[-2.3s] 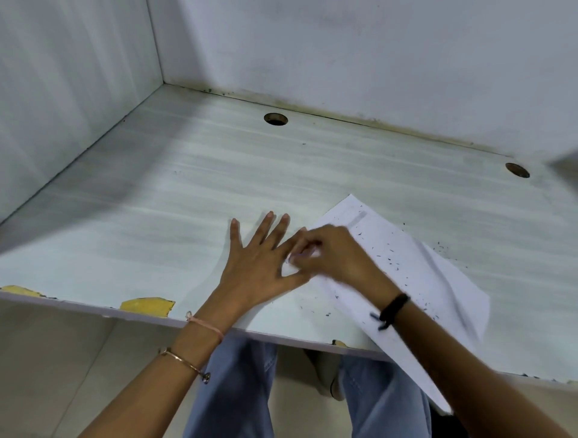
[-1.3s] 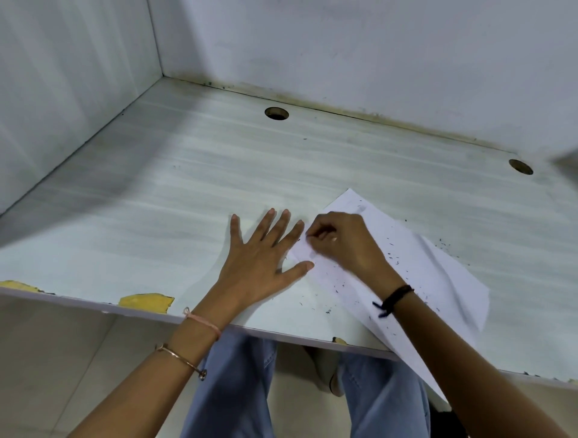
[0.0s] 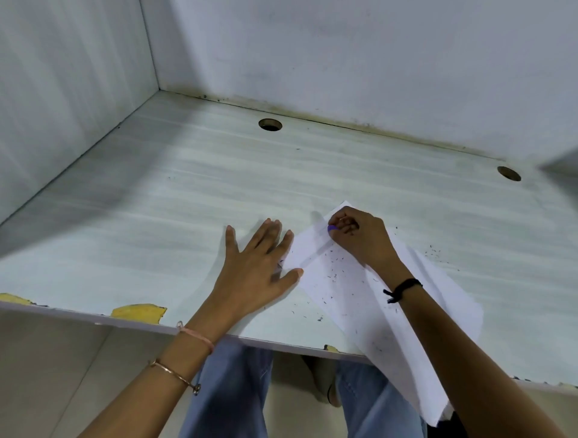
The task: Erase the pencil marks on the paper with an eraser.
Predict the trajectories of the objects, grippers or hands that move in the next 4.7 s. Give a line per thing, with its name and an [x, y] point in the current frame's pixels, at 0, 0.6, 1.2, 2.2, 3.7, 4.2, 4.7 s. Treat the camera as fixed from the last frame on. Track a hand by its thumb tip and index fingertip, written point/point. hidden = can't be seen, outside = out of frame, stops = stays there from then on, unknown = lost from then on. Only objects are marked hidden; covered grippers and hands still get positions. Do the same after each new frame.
white sheet of paper: [384, 296] [391, 296] [389, 296] [384, 298] [385, 295] [387, 292] [391, 285]
small blue eraser: [332, 228] [332, 225] hidden hidden hidden [394, 216] [439, 206]
left hand: [300, 268]/[291, 229] [329, 266]/[309, 217] stops
right hand: [335, 232]/[333, 228] [336, 226]/[333, 226] [323, 237]/[321, 237] [355, 209]/[353, 209] [362, 199]/[362, 201] [390, 221]/[384, 216] [438, 212]/[437, 212]

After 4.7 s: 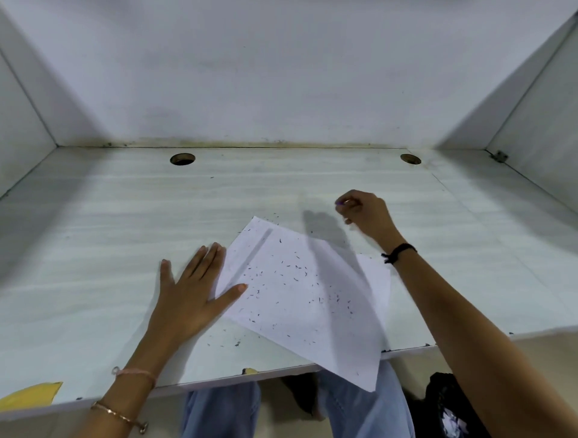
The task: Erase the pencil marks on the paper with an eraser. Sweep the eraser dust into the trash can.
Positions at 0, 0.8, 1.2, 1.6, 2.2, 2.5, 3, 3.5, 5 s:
white sheet of paper: [307, 289] [299, 281] [298, 268] [306, 238] [307, 197] [304, 196] [272, 161] [206, 217] [59, 297]
small blue eraser: [339, 204] [360, 209] stops
left hand: [240, 284]/[221, 243] [236, 281]/[211, 240] [247, 273]/[210, 247] [236, 221]/[228, 213] [222, 207]/[229, 197] [217, 209]/[225, 203] [244, 195]/[230, 195] [156, 224]/[158, 206] [213, 253]/[228, 247]
right hand: [340, 209]/[341, 209] [384, 228]/[381, 233] [352, 257]/[361, 265] [366, 236]/[362, 230] [374, 212]/[371, 203] [366, 214]/[364, 209] [328, 207]/[321, 200] [264, 211]/[271, 173] [232, 255]/[227, 254]

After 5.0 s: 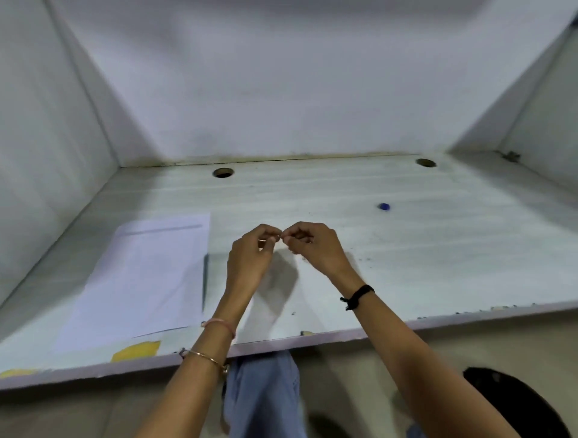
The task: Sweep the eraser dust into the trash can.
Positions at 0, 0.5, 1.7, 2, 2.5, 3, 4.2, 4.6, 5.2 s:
trash can with black liner: [515, 405] [515, 405] [513, 414] [506, 395] [464, 388] [409, 375] [368, 377] [370, 377] [376, 377]
left hand: [270, 239]/[283, 234] [520, 296]/[538, 303] [484, 396]/[488, 400] [496, 385]/[505, 390] [472, 359]/[481, 359] [335, 295]/[341, 288] [302, 271]/[284, 251] [377, 298]/[344, 268] [365, 277]/[341, 256]
right hand: [287, 240]/[283, 239] [551, 298]/[542, 293] outside [530, 435]/outside [496, 412]/[507, 398] [447, 393]/[452, 371] [404, 384]/[409, 358] [403, 379]/[405, 353] [413, 383]/[418, 358]

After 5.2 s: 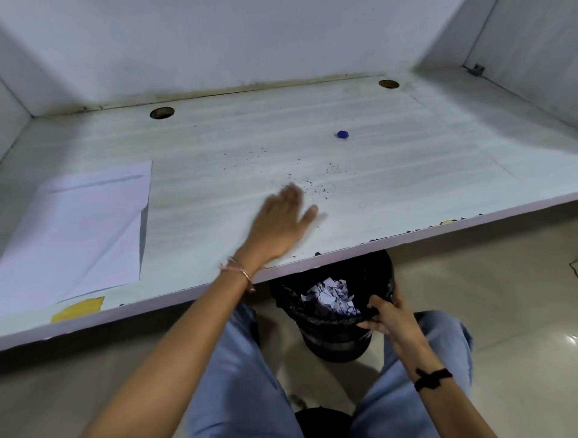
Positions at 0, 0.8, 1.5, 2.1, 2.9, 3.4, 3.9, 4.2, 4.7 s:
trash can with black liner: [334, 300] [352, 296] [359, 292] [372, 293] [365, 291] [361, 297] [352, 303] [353, 300] [361, 294]
left hand: [315, 207]/[294, 190] [213, 155]/[199, 145] [234, 144]/[220, 136] [320, 155]/[318, 144] [340, 163]/[344, 154] [281, 177]/[279, 161] [365, 220]/[355, 198] [324, 193]/[304, 182] [337, 190]/[317, 179]
right hand: [367, 299]/[373, 278] [387, 301]/[391, 278] [391, 298]/[395, 276] [408, 300]/[412, 278] [405, 300]/[412, 273] [400, 304]/[406, 278] [389, 307]/[393, 282] [392, 306]/[396, 282] [402, 301]/[407, 277]

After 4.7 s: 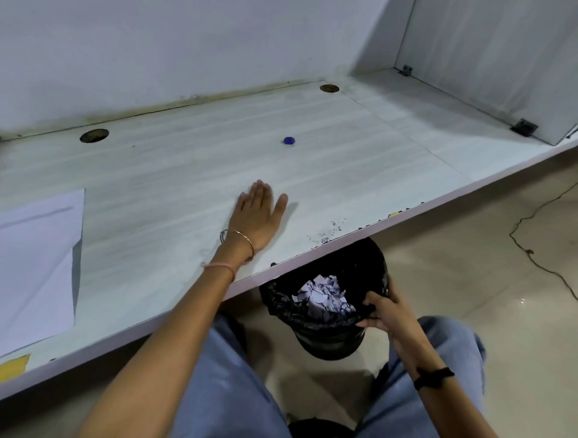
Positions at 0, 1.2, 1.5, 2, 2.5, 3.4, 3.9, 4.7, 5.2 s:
trash can with black liner: [325, 296] [341, 297] [325, 298] [318, 308] [324, 307] [341, 299] [364, 293] [371, 292] [377, 287]
left hand: [285, 196]/[266, 187] [378, 255]/[386, 231] [228, 218]/[217, 200] [315, 237]/[306, 205] [347, 251]/[338, 220] [266, 184]/[268, 166] [372, 238]/[380, 214] [372, 206]/[378, 187] [320, 166]/[324, 152]
right hand: [363, 296]/[366, 272] [375, 295]/[377, 270] [363, 297]/[363, 272] [346, 297]/[346, 273] [352, 296]/[354, 272] [381, 305]/[383, 280] [402, 311]/[406, 287] [413, 314]/[417, 288] [420, 308]/[426, 283]

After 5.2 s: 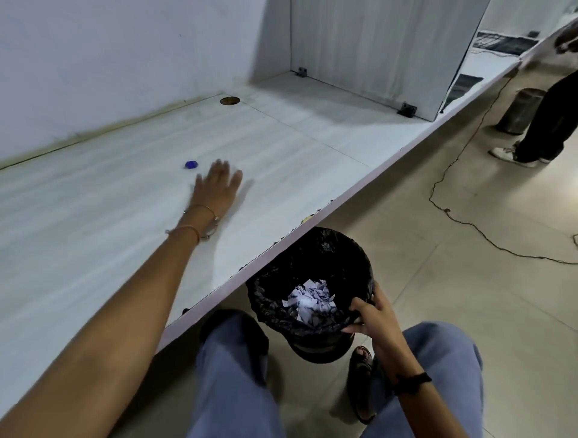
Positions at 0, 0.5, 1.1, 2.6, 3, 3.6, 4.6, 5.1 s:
white sheet of paper: hidden hidden hidden hidden hidden hidden outside [26, 262]
trash can with black liner: [312, 293] [312, 292] [339, 280] [367, 278] [367, 278] [367, 278] hidden hidden
left hand: [225, 186]/[228, 170] [262, 191]/[266, 171] [350, 235]/[355, 239] unknown
right hand: [351, 304]/[353, 276] [351, 303]/[353, 277] [374, 297]/[382, 279] unknown

